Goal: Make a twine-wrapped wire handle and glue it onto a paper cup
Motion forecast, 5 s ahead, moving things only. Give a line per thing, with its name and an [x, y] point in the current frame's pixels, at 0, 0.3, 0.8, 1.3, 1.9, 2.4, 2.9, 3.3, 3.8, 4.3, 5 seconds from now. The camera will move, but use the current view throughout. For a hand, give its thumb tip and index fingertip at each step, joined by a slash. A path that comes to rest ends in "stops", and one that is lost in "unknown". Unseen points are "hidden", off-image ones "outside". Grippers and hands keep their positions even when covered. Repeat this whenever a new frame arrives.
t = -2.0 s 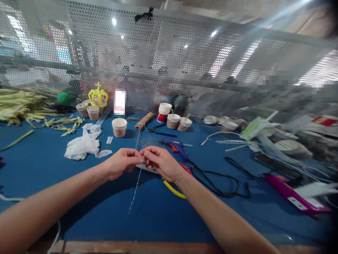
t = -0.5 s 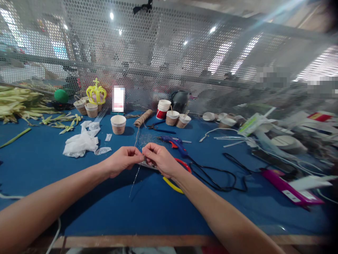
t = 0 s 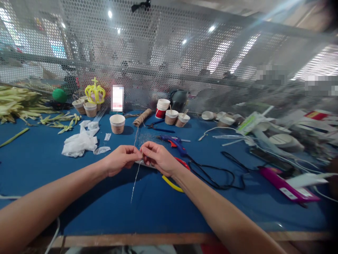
thin metal wire with twine: [137, 173] [137, 174] [135, 172] [138, 175] [140, 164] [140, 165] [140, 163] [141, 172] [138, 172] [137, 172] [135, 171]
left hand: [146, 154]/[138, 158] [146, 155]/[138, 158] [146, 156]/[138, 159] [146, 157]/[139, 160] [141, 146]/[136, 150] [141, 146]/[136, 149] [142, 146]/[135, 149] [147, 156]/[139, 158] [144, 154]/[140, 159] [144, 153]/[137, 158] [146, 153]/[137, 159]
right hand: [141, 148]/[142, 151] [140, 148]/[145, 153] [140, 148]/[145, 154] [141, 147]/[146, 153] [137, 152]/[139, 157] [136, 154]/[140, 157] [135, 154]/[140, 159] [141, 150]/[143, 151] [143, 148]/[145, 153] [141, 149]/[144, 154] [139, 148]/[144, 153]

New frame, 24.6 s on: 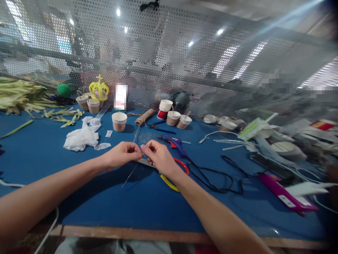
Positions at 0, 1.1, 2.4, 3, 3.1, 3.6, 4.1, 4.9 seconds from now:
thin metal wire with twine: [136, 166] [137, 158] [137, 158] [137, 161] stops
left hand: [144, 155]/[138, 159] [145, 149]/[139, 152] [146, 147]/[138, 152] [147, 152]/[139, 155] [146, 151]/[140, 155] [143, 149]/[139, 155] [145, 150]/[138, 155] [144, 154]/[139, 156]

